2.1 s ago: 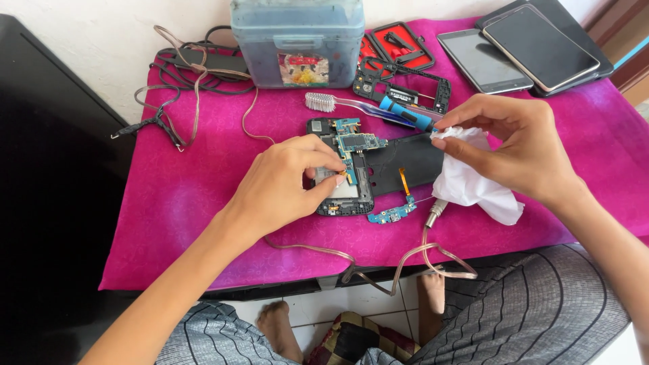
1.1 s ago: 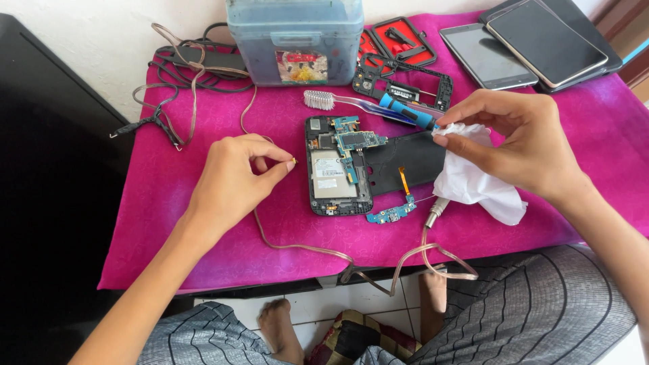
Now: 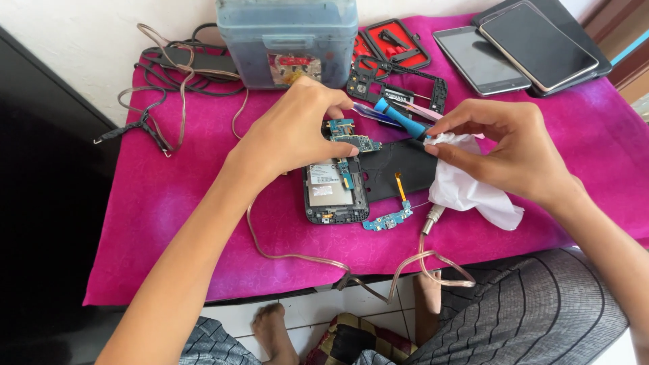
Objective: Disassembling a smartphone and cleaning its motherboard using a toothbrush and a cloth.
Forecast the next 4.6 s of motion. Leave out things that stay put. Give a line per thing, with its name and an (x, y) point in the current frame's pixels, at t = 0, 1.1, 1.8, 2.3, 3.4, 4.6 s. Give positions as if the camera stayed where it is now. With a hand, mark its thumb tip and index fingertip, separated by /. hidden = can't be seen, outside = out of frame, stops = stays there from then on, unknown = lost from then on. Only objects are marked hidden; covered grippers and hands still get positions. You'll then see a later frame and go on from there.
teal phone motherboard: (351, 143) (333, 75) (313, 68) (333, 78) (354, 88) (391, 152)
white cloth: (469, 187) (460, 186) (460, 186) (455, 185) (429, 176) (429, 176)
toothbrush with blue handle: (365, 112) (365, 112) (365, 112) (365, 112) hidden (351, 83)
left hand: (355, 157)/(352, 107) (322, 63)/(321, 49) (306, 58)/(300, 44) (330, 79)/(323, 56) (365, 104)/(358, 78) (392, 173)/(386, 163)
right hand: (430, 150)/(431, 136) (489, 88)/(493, 83) (477, 90)/(479, 74) (450, 188)/(440, 183) (384, 130)/(380, 111) (364, 119)/(379, 98)

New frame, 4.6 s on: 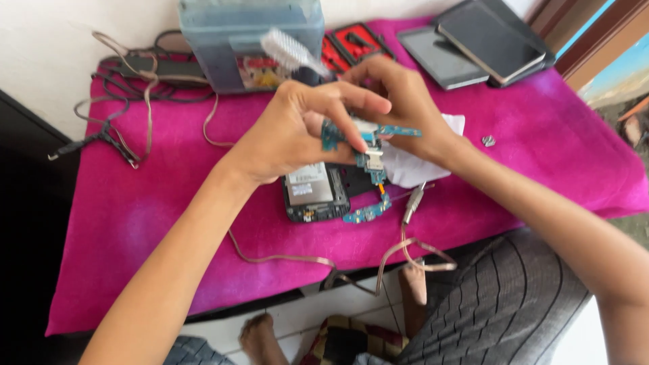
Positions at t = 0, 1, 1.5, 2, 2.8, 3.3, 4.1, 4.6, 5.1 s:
teal phone motherboard: (367, 138) (324, 69) (319, 71) (322, 75) (336, 87) (350, 99) (348, 98) (350, 99) (357, 103)
toothbrush with blue handle: (322, 72) (447, 60) (436, 83) (436, 86) (408, 91) (406, 94) (412, 89) (413, 82) (405, 89)
left hand: (370, 159)/(364, 149) (325, 68)/(325, 67) (323, 67)/(326, 64) (322, 70)/(329, 67) (333, 78)/(335, 78) (325, 70)/(349, 91) (323, 70)/(350, 86) (323, 68)/(349, 76) (316, 66)/(362, 84)
right hand: (338, 111)/(351, 90) (456, 78)/(455, 56) (450, 91)/(442, 77) (445, 92)/(439, 80) (415, 102)/(409, 88) (416, 107)/(411, 91) (422, 102)/(410, 77) (420, 94)/(410, 76) (413, 103)/(403, 78)

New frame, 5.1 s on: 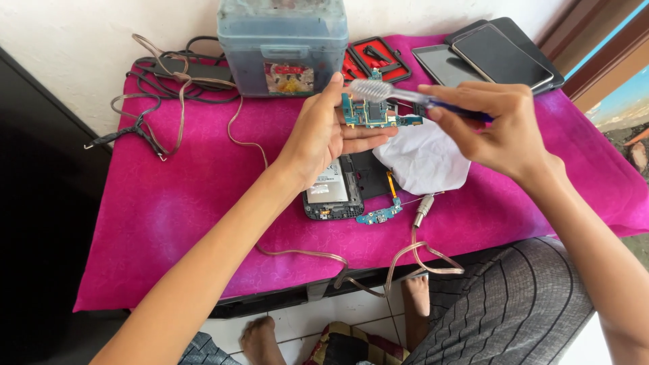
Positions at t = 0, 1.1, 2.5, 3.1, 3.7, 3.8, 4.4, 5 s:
teal phone motherboard: (375, 109) (373, 110) (361, 114) (357, 115) (357, 127) (357, 125) (352, 118) (355, 115)
toothbrush with blue handle: (421, 98) (424, 101) (438, 70) (434, 92) (417, 108) (416, 110) (433, 99) (419, 107)
left hand: (340, 73)/(381, 92) (349, 76)/(371, 93) (365, 148)/(375, 91) (338, 106)/(371, 95) (359, 128)/(358, 89) (358, 124)/(356, 85) (358, 117)/(357, 83) (342, 94)/(354, 74)
right hand: (428, 112)/(420, 88) (433, 114)/(425, 93) (453, 90)/(441, 87) (445, 106)/(436, 101) (425, 120)/(420, 106) (423, 122)/(420, 115) (438, 112)/(434, 94) (423, 119)/(421, 101)

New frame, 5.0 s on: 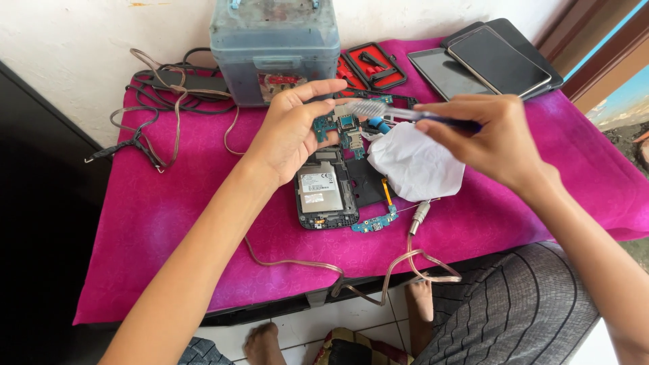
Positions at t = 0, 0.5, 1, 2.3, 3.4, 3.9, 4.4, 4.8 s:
teal phone motherboard: (350, 124) (356, 135) (356, 133) (343, 122) (353, 135) (353, 130) (364, 149) (360, 141)
toothbrush with blue handle: (414, 115) (397, 126) (397, 130) (399, 148) (372, 129) (394, 132) (291, 108) (283, 116)
left hand: (336, 104)/(347, 84) (342, 110)/(362, 96) (342, 105)/(358, 94) (336, 111)/(345, 90) (340, 91)/(350, 94) (344, 113)/(348, 95) (365, 149)/(374, 122) (361, 136)/(365, 112)
right hand: (418, 127)/(415, 109) (406, 136)/(403, 122) (408, 138)/(405, 122) (416, 153)/(410, 135) (392, 133)/(389, 113) (410, 141)/(408, 120) (319, 101)/(309, 100) (363, 67)/(368, 86)

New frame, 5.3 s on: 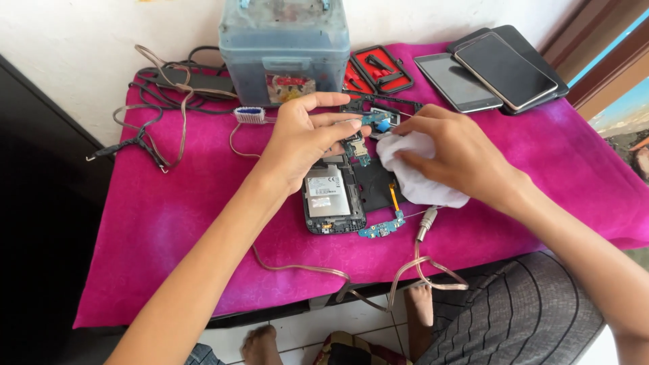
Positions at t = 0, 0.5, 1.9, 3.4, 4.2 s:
teal phone motherboard: (355, 134) (363, 148) (371, 152) (377, 146) (370, 132)
white cloth: (421, 170) (444, 134) (436, 183) (444, 178) (457, 167)
left hand: (359, 122)/(353, 104) (371, 141)/(368, 114) (383, 150)/(375, 102) (391, 143)/(390, 110) (379, 126)/(377, 96)
right hand: (400, 156)/(394, 134) (470, 118)/(432, 111) (392, 151)/(390, 139) (407, 144)/(404, 139) (431, 123)/(437, 111)

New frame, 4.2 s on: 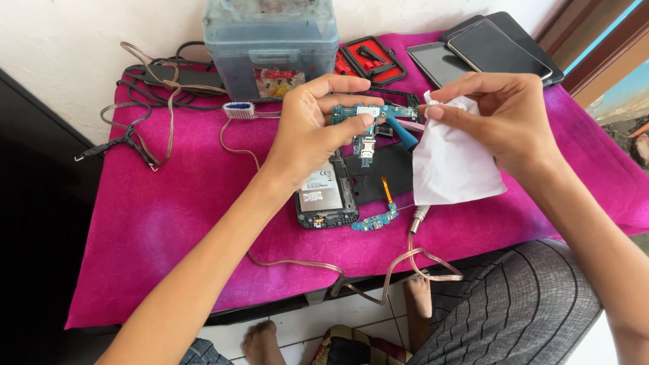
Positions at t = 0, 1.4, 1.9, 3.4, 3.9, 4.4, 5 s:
teal phone motherboard: (365, 125) (380, 136) (370, 122) (404, 122) (406, 123) (400, 108) (398, 110)
white cloth: (453, 158) (424, 171) (435, 159) (424, 183) (424, 179) (428, 165) (424, 187)
left hand: (374, 119)/(371, 88) (400, 142)/(393, 88) (387, 123)/(377, 80) (400, 135)/(396, 113) (399, 132)/(397, 111) (390, 120)/(386, 93) (388, 121)/(381, 97)
right hand: (427, 113)/(433, 101) (427, 123)/(405, 79) (434, 112)/(418, 77) (418, 141)/(403, 123) (432, 131)/(407, 118) (430, 114)/(425, 99) (416, 132)/(410, 122)

